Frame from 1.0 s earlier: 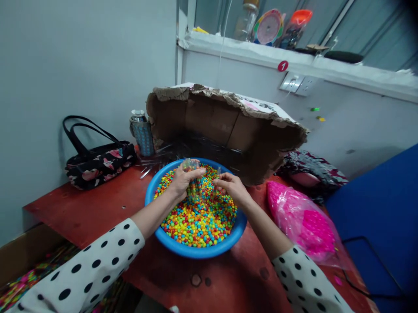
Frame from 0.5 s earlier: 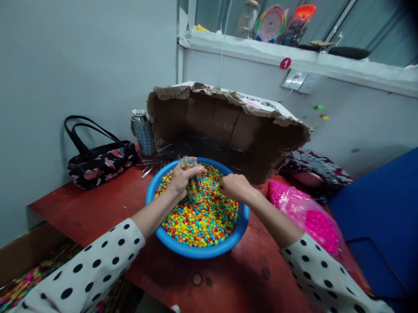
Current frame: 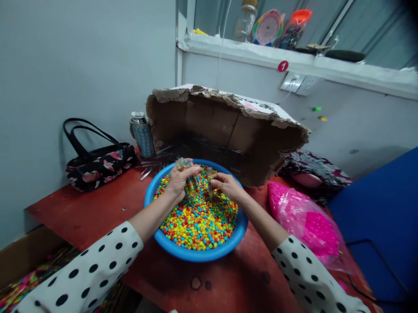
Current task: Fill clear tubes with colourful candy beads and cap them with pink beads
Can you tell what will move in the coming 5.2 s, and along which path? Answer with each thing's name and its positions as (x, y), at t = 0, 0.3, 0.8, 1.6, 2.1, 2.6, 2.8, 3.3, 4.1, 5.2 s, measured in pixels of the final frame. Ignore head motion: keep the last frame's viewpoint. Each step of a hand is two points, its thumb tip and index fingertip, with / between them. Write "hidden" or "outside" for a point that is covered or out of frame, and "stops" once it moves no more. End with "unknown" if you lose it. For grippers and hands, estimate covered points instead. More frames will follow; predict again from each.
bunch of clear candy-filled tubes: (187, 178) (190, 182) (200, 186) (205, 189) (205, 188) (206, 190) (207, 190) (207, 188) (204, 184) (202, 188)
single clear tube: (210, 181) (210, 179) (209, 176) (216, 182) (216, 183) (217, 185) (218, 186) (221, 181) (216, 183) (232, 188)
plastic bag of pink beads: (305, 223) (305, 223) (305, 223) (305, 223) (301, 218) (283, 210) stops
pink bead cap: hidden hidden hidden hidden hidden hidden (290, 209) (226, 173) (221, 175) (239, 182)
left hand: (200, 167)/(194, 162) (205, 172)/(198, 167) (214, 180)/(209, 175) (221, 192)/(212, 178) (222, 193)/(213, 177) (222, 195)/(213, 179) (221, 195)/(214, 180) (219, 197)/(214, 182) (212, 193)/(210, 180) (218, 184)/(209, 173)
right hand: (210, 181)/(210, 182) (212, 178)/(212, 179) (212, 175)/(208, 175) (344, 279)/(336, 274) (335, 237)/(328, 234) (308, 230)/(301, 229) (294, 213)/(290, 209) (232, 170)/(225, 174) (217, 183)/(219, 177) (265, 223)/(265, 224)

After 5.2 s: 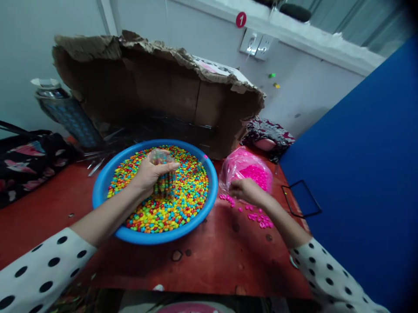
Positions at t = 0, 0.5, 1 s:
pink bead cap: hidden (229, 188) (174, 174)
right hand: (231, 190)/(231, 191) (230, 191)/(229, 190) (174, 178)/(174, 178)

